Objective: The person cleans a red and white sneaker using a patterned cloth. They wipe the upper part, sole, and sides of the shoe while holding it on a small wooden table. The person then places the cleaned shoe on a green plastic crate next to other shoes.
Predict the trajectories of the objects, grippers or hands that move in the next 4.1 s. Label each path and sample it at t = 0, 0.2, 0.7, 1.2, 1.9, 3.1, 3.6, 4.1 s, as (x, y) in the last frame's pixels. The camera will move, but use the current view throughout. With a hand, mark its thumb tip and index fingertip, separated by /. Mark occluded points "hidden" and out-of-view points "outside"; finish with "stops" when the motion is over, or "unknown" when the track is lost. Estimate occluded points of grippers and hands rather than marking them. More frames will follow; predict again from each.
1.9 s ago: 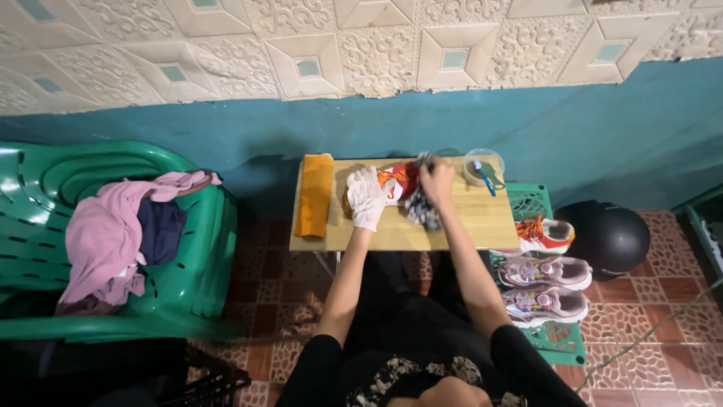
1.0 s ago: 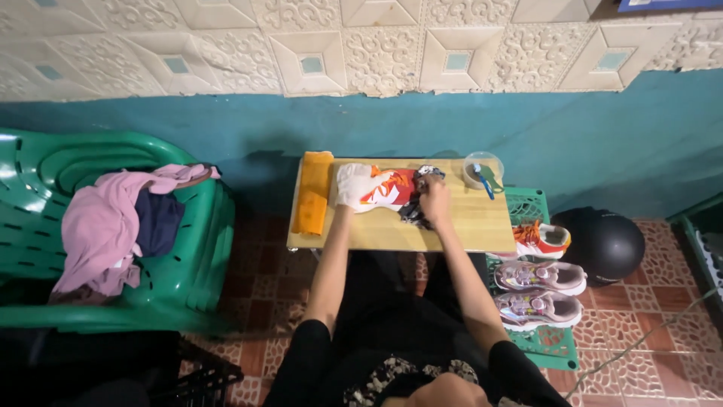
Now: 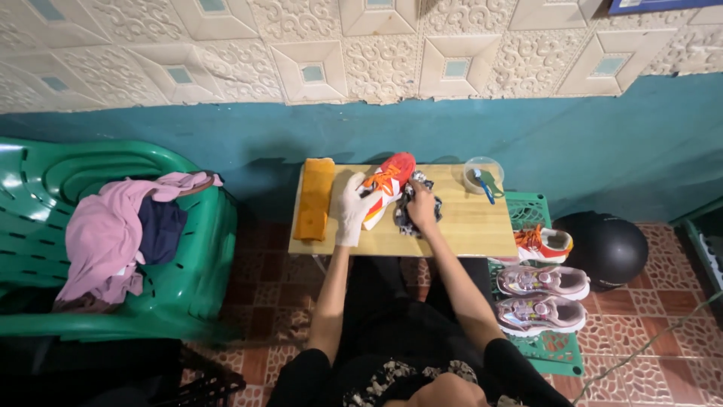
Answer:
black and white patterned cloth: (413, 208) (420, 202) (423, 204) (421, 201) (409, 203) (416, 192) stops
left hand: (388, 192)/(367, 174) (374, 186)/(366, 177) (365, 184)/(369, 180) (366, 191)/(363, 186) stops
right hand: (418, 197)/(407, 177) (429, 174)/(425, 162) (408, 202)/(399, 189) (403, 196)/(394, 186) (403, 183)/(395, 174) (418, 168)/(415, 163) (411, 169)/(406, 163) (413, 170)/(406, 162)

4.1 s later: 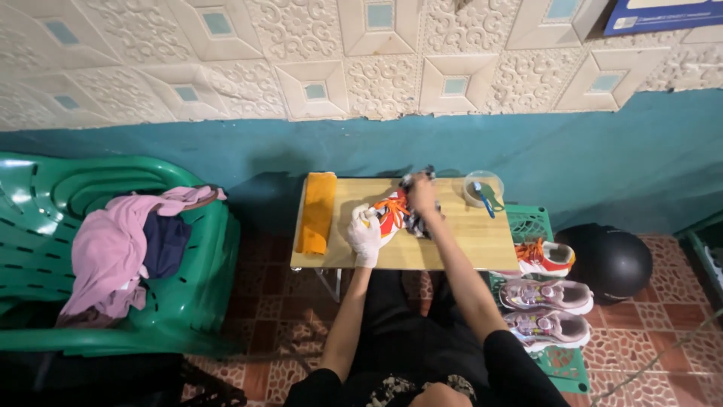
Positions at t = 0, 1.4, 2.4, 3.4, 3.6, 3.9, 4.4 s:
red and white sneaker: (390, 213) (393, 211) (393, 213) (406, 205) (407, 205) (408, 207) (398, 206)
black and white patterned cloth: (416, 206) (422, 205) (420, 206) (433, 191) (429, 201) (432, 185) (425, 196)
left hand: (364, 209)/(366, 204) (366, 209)/(367, 204) (366, 210)/(366, 205) (398, 221)/(395, 213) (406, 226)/(395, 210) (404, 221)/(394, 209) (397, 208)/(382, 206)
right hand: (415, 186)/(409, 178) (424, 184)/(417, 176) (420, 188)/(413, 179) (410, 185)/(401, 176) (399, 204)/(388, 196) (421, 183)/(411, 174) (437, 162)/(437, 157)

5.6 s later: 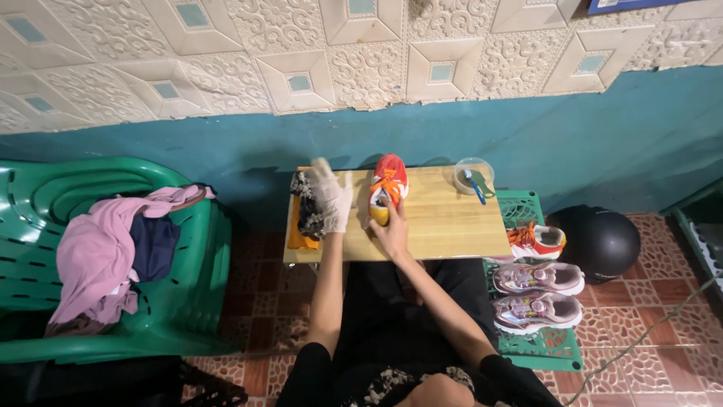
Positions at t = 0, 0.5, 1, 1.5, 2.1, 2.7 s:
red and white sneaker: (387, 189) (413, 182) (544, 176) (564, 194) (530, 208) (520, 198)
left hand: (351, 176)/(319, 157) (396, 153)/(384, 145) (515, 163)/(481, 145) (549, 183)/(546, 173) (531, 194)/(521, 186) (422, 193)/(426, 175)
right hand: (371, 218)/(380, 194) (430, 204)/(433, 173) (592, 179)/(614, 170) (617, 193)/(617, 192) (528, 208)/(543, 207) (480, 152)/(494, 131)

